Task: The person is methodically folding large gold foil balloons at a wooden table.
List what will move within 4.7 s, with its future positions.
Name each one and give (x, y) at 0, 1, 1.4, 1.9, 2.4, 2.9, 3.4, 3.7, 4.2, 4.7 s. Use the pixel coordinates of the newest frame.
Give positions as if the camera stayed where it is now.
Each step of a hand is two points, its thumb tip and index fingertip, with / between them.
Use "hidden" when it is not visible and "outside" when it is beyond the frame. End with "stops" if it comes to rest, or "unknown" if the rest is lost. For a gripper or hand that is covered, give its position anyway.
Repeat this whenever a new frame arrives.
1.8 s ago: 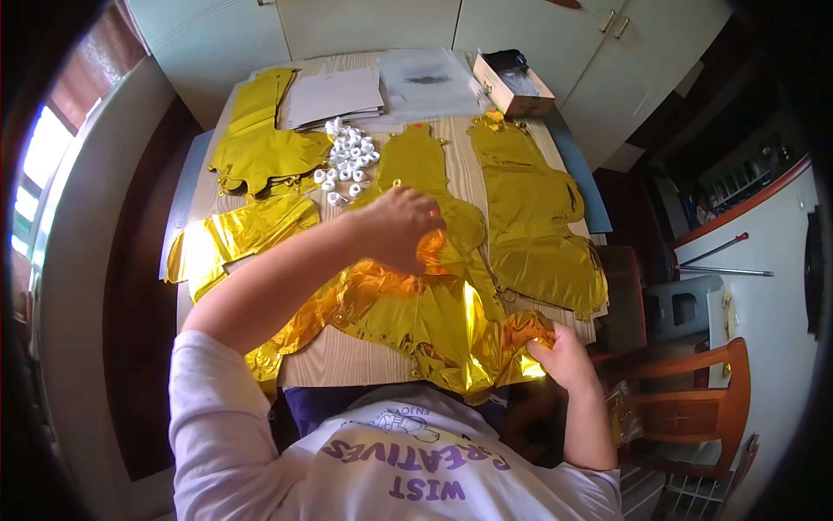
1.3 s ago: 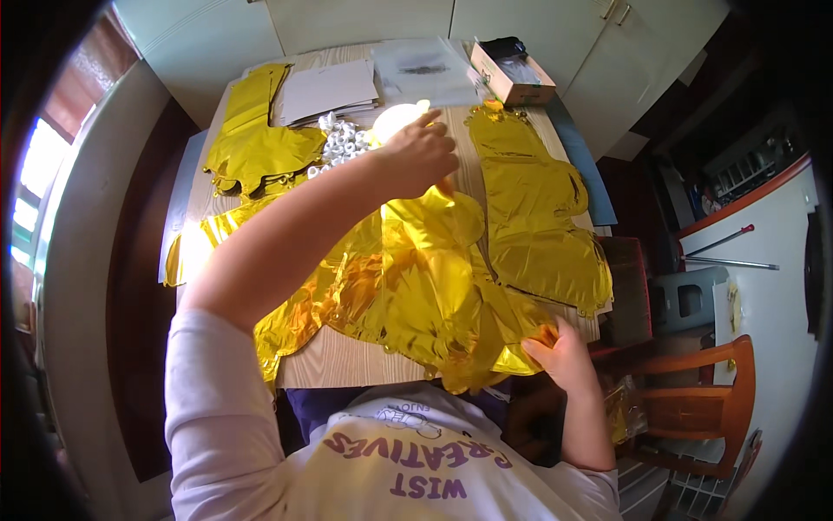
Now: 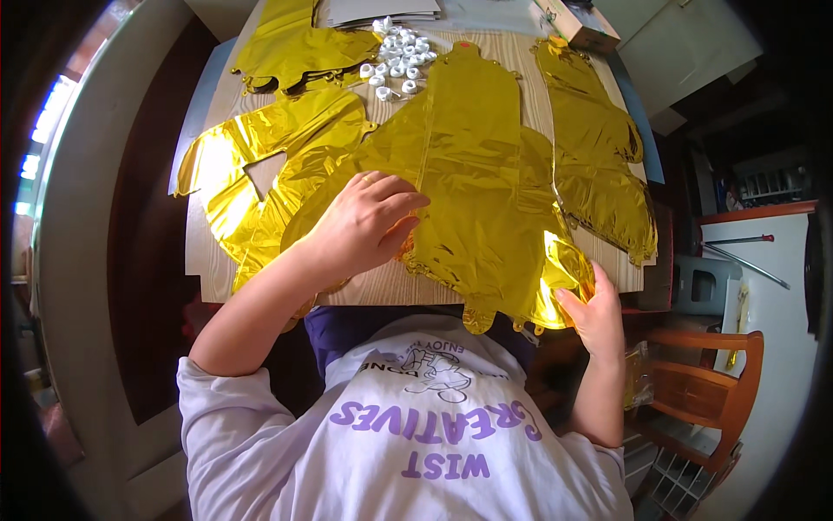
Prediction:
left hand: (410, 223)/(424, 202) (417, 236)/(439, 208) (418, 238)/(438, 210) (421, 241)/(439, 211) (427, 225)/(452, 199) (449, 233)/(476, 212) stops
right hand: (559, 289)/(564, 264) (559, 291)/(572, 266) (536, 260)/(559, 215) (543, 272)/(556, 261) (556, 259)/(555, 247) (565, 270)/(567, 243) (564, 279)/(566, 253) (569, 274)/(571, 248) (479, 260)/(483, 231) (532, 261)/(535, 237)

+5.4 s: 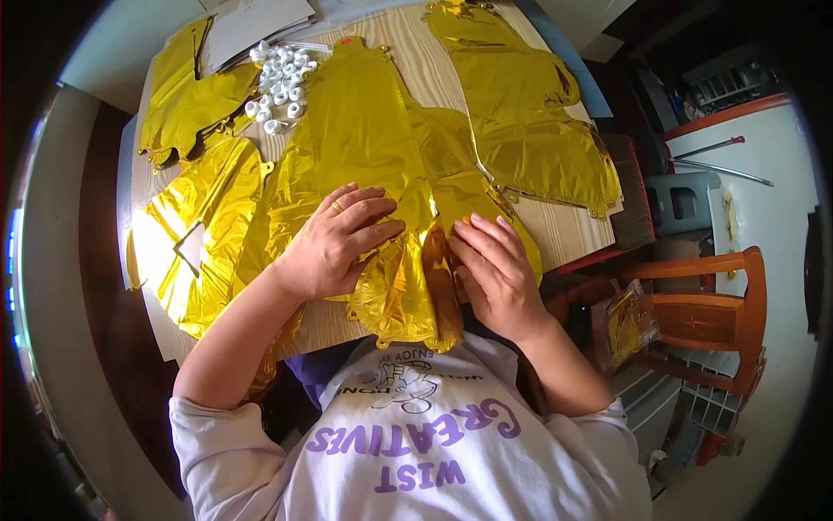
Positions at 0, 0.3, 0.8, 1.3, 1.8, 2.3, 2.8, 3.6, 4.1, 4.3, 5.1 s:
left hand: (375, 252)/(400, 223) (371, 255)/(400, 223) (372, 251)/(402, 222) (419, 249)/(441, 221) (416, 250)/(441, 224) (416, 249)/(437, 223) (386, 205)/(396, 175) (337, 189)/(345, 161) (337, 192)/(335, 158) (337, 192)/(335, 161) (339, 182)/(339, 153)
right hand: (462, 272)/(453, 239) (444, 278)/(438, 238) (438, 281)/(440, 227) (439, 282)/(440, 233) (461, 312)/(446, 289) (461, 321)/(450, 305) (468, 302)/(444, 278) (443, 126)/(455, 116) (441, 116)/(443, 91) (407, 125)/(407, 105) (417, 165)/(409, 131)

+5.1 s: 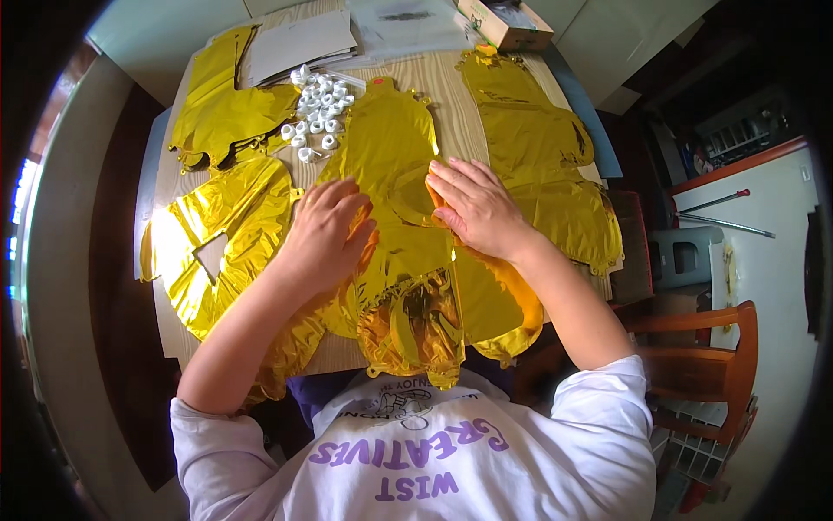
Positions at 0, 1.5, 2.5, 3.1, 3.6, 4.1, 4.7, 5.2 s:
large gold foil balloon: (401, 228) (388, 240) (391, 248) (401, 245) (406, 243) (399, 244) (407, 240) (412, 244)
left hand: (365, 218)/(368, 191) (317, 282)/(320, 254) (394, 259)/(399, 210) (402, 264)/(407, 218) (418, 261)/(422, 215) (356, 254)/(360, 220) (377, 256)/(376, 212) (428, 286)/(441, 230)

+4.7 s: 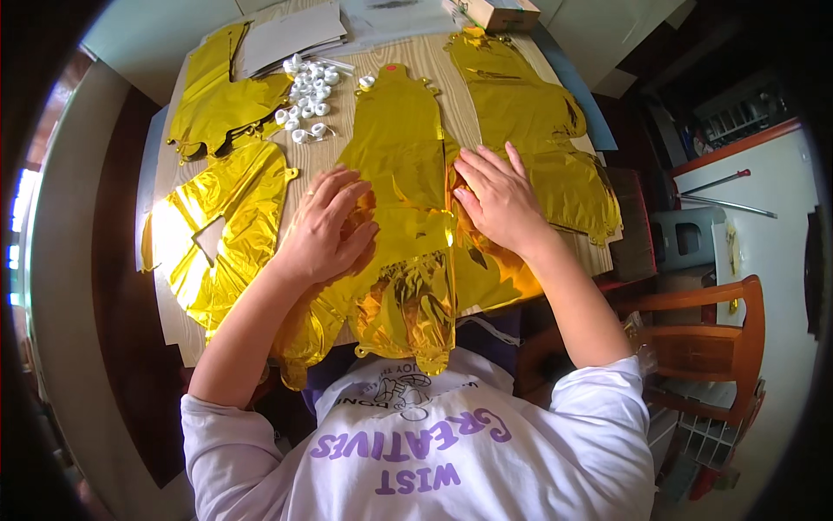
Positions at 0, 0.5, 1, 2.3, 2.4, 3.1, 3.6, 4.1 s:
left hand: (371, 228)/(368, 185) (424, 257)/(434, 200) (427, 250)/(435, 195) (396, 227)/(413, 190) (397, 229)/(413, 193) (358, 232)/(366, 203) (361, 237)/(368, 201) (359, 232)/(361, 198)
right hand: (460, 191)/(461, 162) (549, 257)/(560, 270) (548, 312)/(541, 294) (457, 244)/(462, 202) (443, 242)/(451, 193) (443, 239)/(451, 188) stops

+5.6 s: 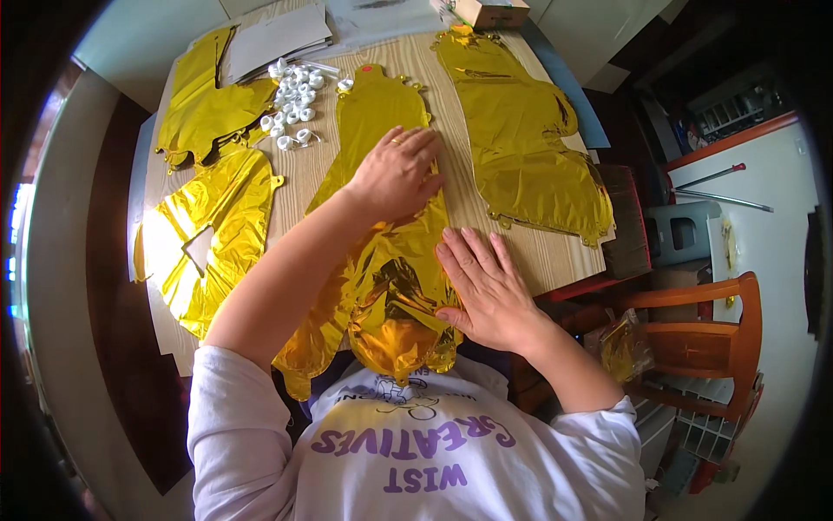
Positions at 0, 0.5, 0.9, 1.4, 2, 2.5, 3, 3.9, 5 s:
left hand: (440, 177)/(438, 140) (429, 146)/(426, 99) (349, 229)/(355, 197) (357, 250)/(351, 210) (351, 251)/(347, 217) (352, 253)/(349, 215) (358, 232)/(352, 189) (359, 234)/(356, 187) (348, 226)/(348, 184)
right hand: (441, 312)/(446, 247) (438, 304)/(444, 240) (443, 217)/(442, 178) (432, 219)/(435, 170) (436, 217)/(436, 171) (437, 211)/(435, 168) (436, 200)/(437, 157) unknown

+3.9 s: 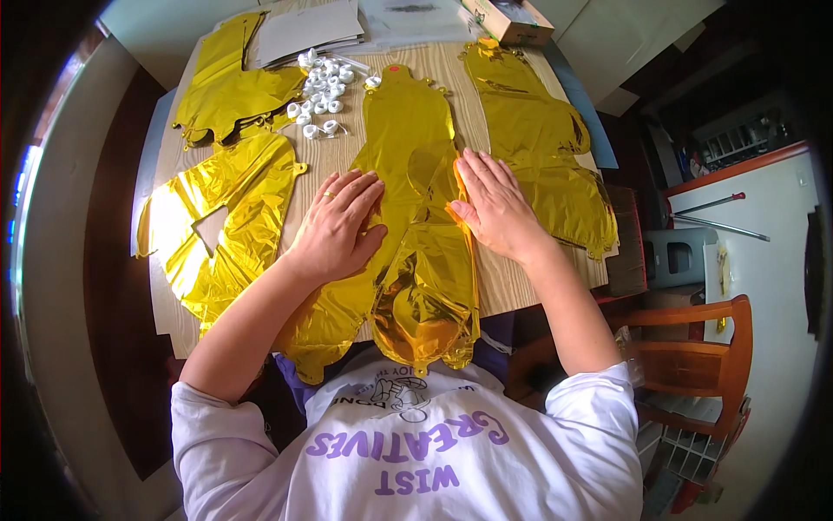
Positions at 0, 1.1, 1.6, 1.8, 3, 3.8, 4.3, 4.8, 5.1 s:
large gold foil balloon: (414, 216) (413, 218) (413, 223) (414, 225) (409, 226) (402, 224) stops
left hand: (378, 228)/(380, 182) (368, 219)/(373, 178) (443, 165)/(461, 143) (440, 167)/(460, 144) (443, 165)/(460, 137) (435, 147)/(442, 120) (315, 375)/(329, 382) (303, 350)/(319, 354) (308, 354)/(317, 365)

